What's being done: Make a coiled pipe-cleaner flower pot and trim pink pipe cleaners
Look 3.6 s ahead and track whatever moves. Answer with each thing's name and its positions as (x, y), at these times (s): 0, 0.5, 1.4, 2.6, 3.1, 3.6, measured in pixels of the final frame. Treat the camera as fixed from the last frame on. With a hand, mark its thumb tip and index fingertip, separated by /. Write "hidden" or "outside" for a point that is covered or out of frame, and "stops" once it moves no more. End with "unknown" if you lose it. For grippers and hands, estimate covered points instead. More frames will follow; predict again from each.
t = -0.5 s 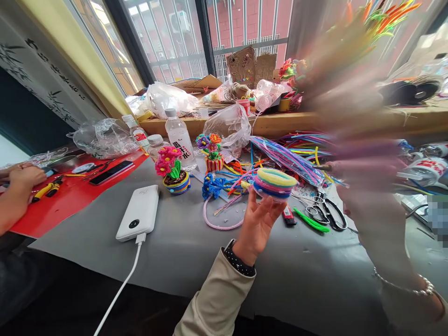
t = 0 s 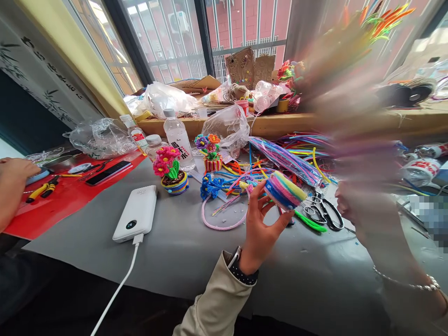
striped coiled pipe-cleaner pot: (284, 191) (307, 202) (307, 204) (300, 206) (299, 203) (291, 195)
pink hot glue gun: (364, 171) (382, 178) (357, 194) (341, 203) (334, 205) (337, 199)
left hand: (291, 215)/(266, 183) (295, 225)/(306, 203) (298, 223)/(297, 195) (292, 204)/(293, 212) (297, 207)/(288, 205) (294, 209)/(276, 190)
right hand: (337, 188)/(344, 193) (352, 197)/(342, 197) (343, 219)/(327, 201) (334, 224)/(331, 222) (328, 221)/(330, 222) (331, 216)/(328, 210)

